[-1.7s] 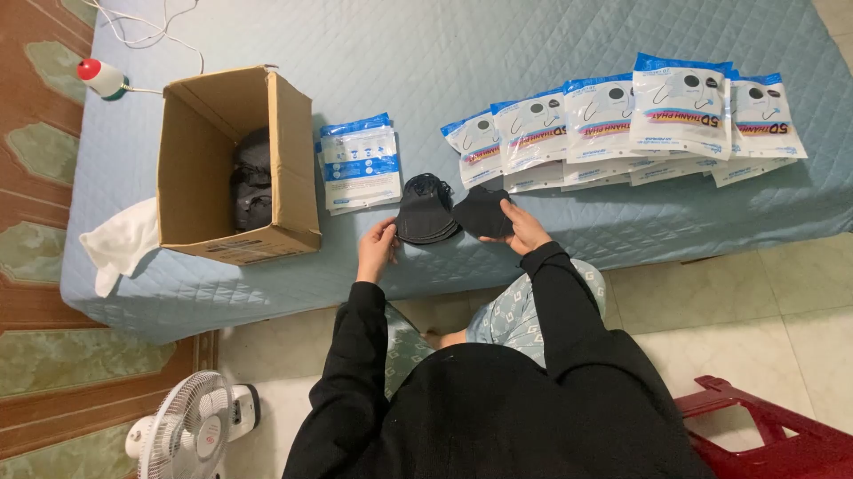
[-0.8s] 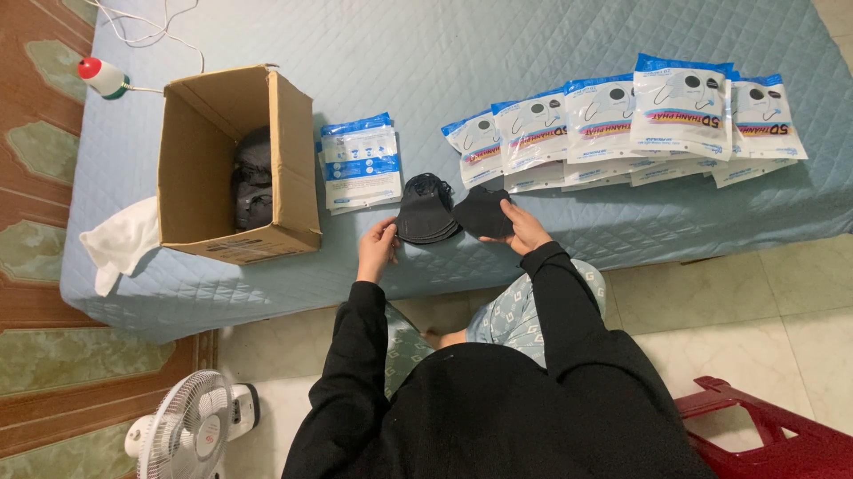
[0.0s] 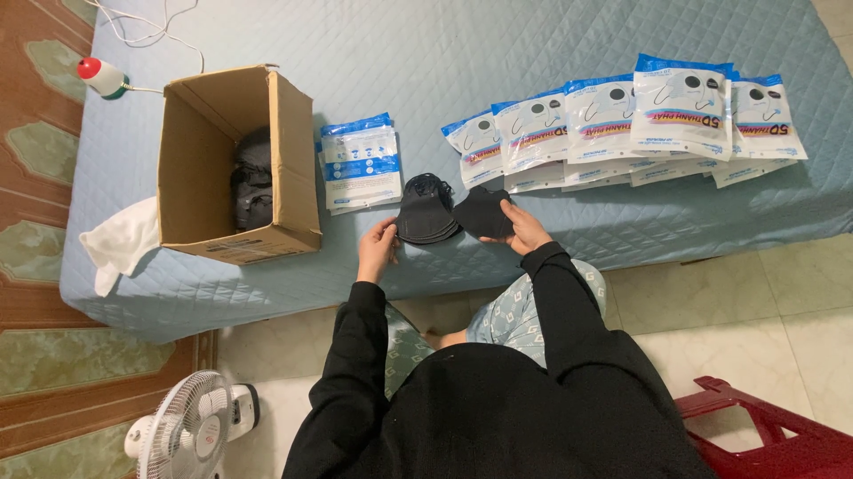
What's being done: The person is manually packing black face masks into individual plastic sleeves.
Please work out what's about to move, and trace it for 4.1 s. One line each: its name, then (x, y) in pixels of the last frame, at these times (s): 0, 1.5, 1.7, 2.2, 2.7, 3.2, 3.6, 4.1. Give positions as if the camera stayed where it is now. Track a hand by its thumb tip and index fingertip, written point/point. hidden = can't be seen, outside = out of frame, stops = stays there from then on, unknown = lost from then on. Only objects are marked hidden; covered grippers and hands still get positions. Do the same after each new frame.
black face mask: hidden hidden hidden hidden hidden (485, 207) (464, 202) (427, 212)
left hand: (392, 227)/(394, 217) (453, 214)/(447, 193) (467, 218)/(458, 198) (466, 218)/(462, 212) (465, 218)/(462, 202) (465, 218)/(462, 201) (434, 210)/(433, 196) (398, 227)/(397, 215)

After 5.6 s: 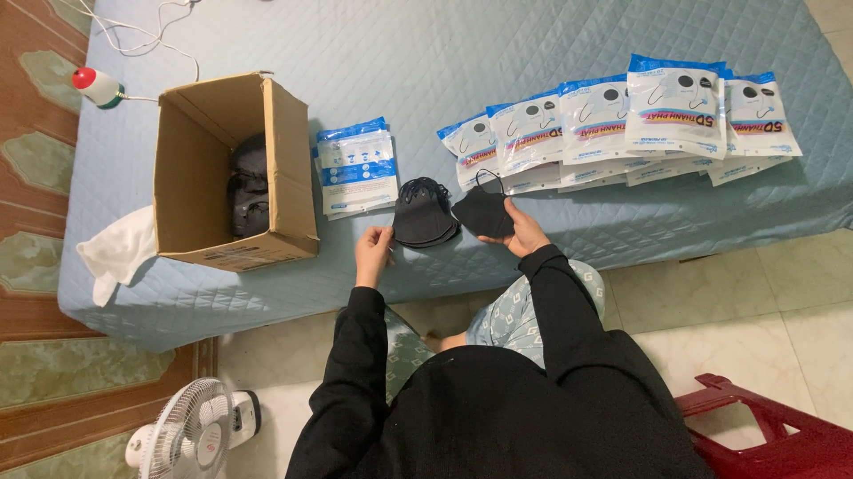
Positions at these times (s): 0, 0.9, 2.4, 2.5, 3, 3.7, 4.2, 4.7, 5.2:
stack of black face masks: (425, 220) (425, 220) (425, 220) (425, 220) (425, 220) (425, 220) (425, 220) (425, 220) (415, 205)
small bunch of black face masks: (482, 213) (482, 214) (482, 216) (481, 213) (481, 213) (481, 218) (490, 247) (456, 214) hidden
black face mask: hidden hidden (435, 189) (422, 191) (421, 216) (419, 207) (419, 207) hidden hidden
black face mask: hidden hidden hidden hidden hidden hidden (453, 235) (422, 219) hidden
left hand: (389, 227)/(390, 234) (437, 216)/(435, 202) (405, 201)/(403, 197) (395, 206)/(391, 201) (395, 228)/(393, 213) (436, 223)/(428, 208) (432, 228)/(434, 217) (399, 224)/(392, 213) (421, 220)/(406, 214)
right hand: (506, 197)/(485, 201) (505, 198)/(486, 199) (500, 201)/(484, 201) (499, 202)/(485, 202) (502, 200)/(486, 200) (502, 209)/(486, 206) (505, 238)/(493, 236) (469, 200)/(467, 198) (438, 217)/(452, 189)

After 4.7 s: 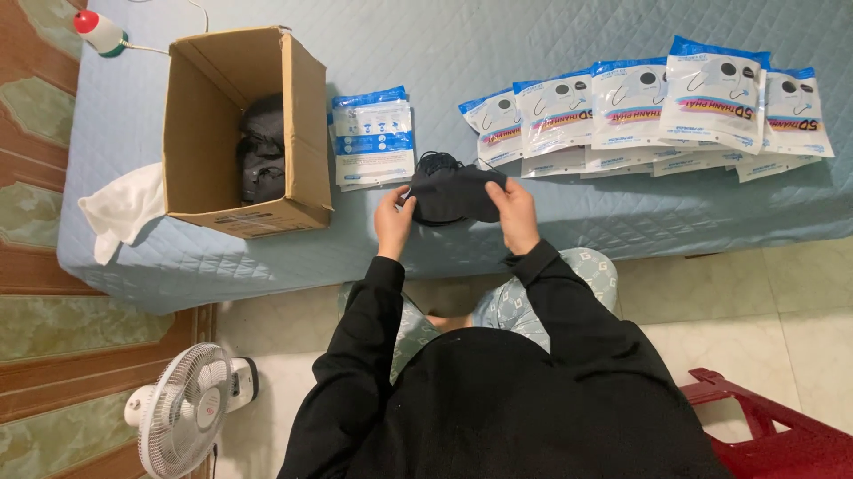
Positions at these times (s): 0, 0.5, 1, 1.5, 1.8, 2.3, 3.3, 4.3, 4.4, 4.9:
stack of black face masks: (439, 184) (443, 182) (449, 189) (442, 219) (429, 229) (407, 255) (374, 215) (395, 245) (396, 249) (407, 261)
blue and white plastic sleeve: (373, 137) (373, 137) (373, 137) (373, 137) (373, 137) (373, 137) (378, 136) (435, 189) (441, 193) (450, 200)
left hand: (413, 200)/(407, 189) (436, 198)/(420, 191) (444, 204)/(434, 192) (435, 206)/(433, 203) (418, 220)/(423, 221) (447, 256)/(431, 198) (416, 217)/(404, 212) (419, 240)/(410, 219) (416, 241)/(408, 219) (421, 248)/(408, 208)
right hand: (490, 181)/(488, 178) (453, 196)/(470, 168) (449, 202)/(463, 182) (444, 210)/(451, 212) (445, 222)/(452, 224) (439, 244)/(439, 238) (390, 170)/(392, 161) (436, 217)/(435, 212) (436, 218)/(439, 219) (436, 223)/(445, 225)

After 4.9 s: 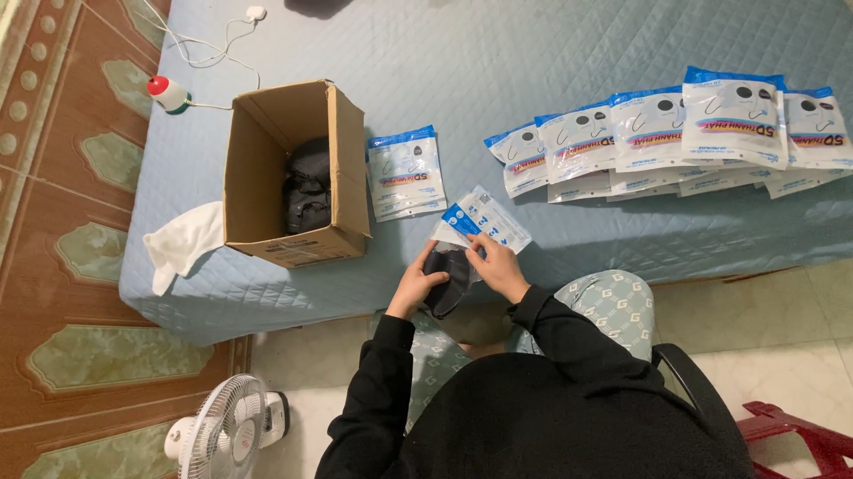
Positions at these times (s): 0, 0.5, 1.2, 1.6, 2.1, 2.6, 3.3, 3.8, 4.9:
stack of black face masks: (448, 278) (449, 279) (460, 284) (465, 273) hidden hidden hidden hidden hidden
blue and white plastic sleeve: (480, 228) (481, 230) (473, 245) (475, 247) (472, 247) (482, 226) (477, 230) (557, 157) (595, 131)
left hand: (453, 274)/(438, 237) (462, 267)/(440, 239) (452, 262)/(456, 260) (474, 264)/(475, 253) (465, 251)/(466, 255) (468, 269)/(470, 246) (455, 252)/(441, 248) (451, 256)/(445, 248) (370, 251)/(376, 237)
right hand: (467, 251)/(475, 252) (462, 258)/(470, 261) (462, 265)/(466, 265) (467, 255)/(473, 258) (462, 278)/(460, 259) (485, 261)/(477, 236) (498, 236)/(493, 242) (554, 176)/(558, 190) (431, 260)/(441, 223)

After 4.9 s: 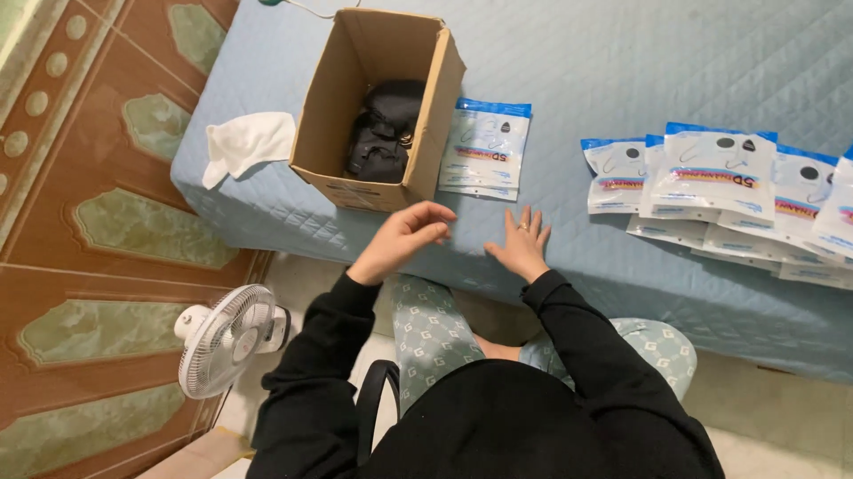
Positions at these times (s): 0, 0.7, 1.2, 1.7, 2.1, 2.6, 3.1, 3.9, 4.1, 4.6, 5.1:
thick bunch of black face masks: hidden (375, 164) (389, 169) (375, 163) (381, 113) (499, 212) (541, 259) (534, 308) (531, 267) (561, 256) (588, 246)
left hand: (445, 227)/(455, 214) (370, 139)/(375, 131) (380, 188)/(382, 169) (374, 178)/(372, 162) (363, 130)/(357, 102) (498, 221)/(488, 205) (517, 266)/(505, 238) (519, 307)/(544, 268) (522, 275)/(518, 247) (564, 275)/(551, 274) (566, 279)/(550, 275)
right hand: (485, 246)/(508, 211) (482, 263)/(499, 207) (479, 262)/(497, 205) (479, 263)/(496, 205) (479, 264)/(497, 206) (527, 222)/(507, 200) (542, 264)/(547, 238) (529, 301)/(535, 279) (558, 265)/(581, 249) (587, 254)/(549, 253) (608, 240)/(584, 234)

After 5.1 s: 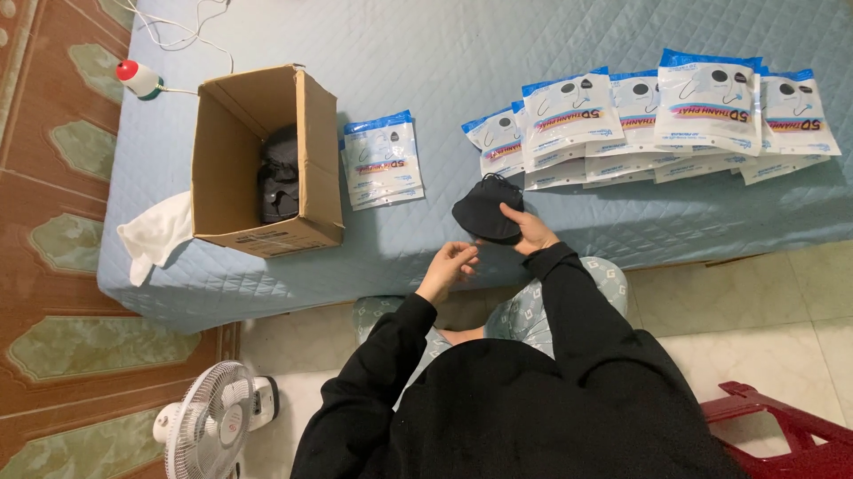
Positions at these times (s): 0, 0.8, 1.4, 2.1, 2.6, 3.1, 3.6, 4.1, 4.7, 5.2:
thick bunch of black face masks: (488, 212) (501, 208) (501, 208) (519, 201) (515, 203) stops
black face mask: hidden hidden (504, 201) (458, 200) stops
black face mask: hidden hidden hidden hidden hidden hidden (511, 202) (507, 203) (478, 199) (445, 203)
left hand: (477, 247)/(468, 249) (477, 221)/(462, 205) (468, 216)/(465, 212) (419, 218)/(418, 220) (424, 221)/(421, 221) (477, 214)/(467, 200) (490, 216)/(478, 202) (481, 219)/(474, 216) (448, 209)/(448, 203) (423, 218)/(420, 209)
right hand: (502, 200)/(484, 203) (505, 205)/(495, 197) (508, 205)/(498, 199) (531, 192)/(513, 194) (527, 195)/(510, 198) (520, 199)/(508, 198) stops

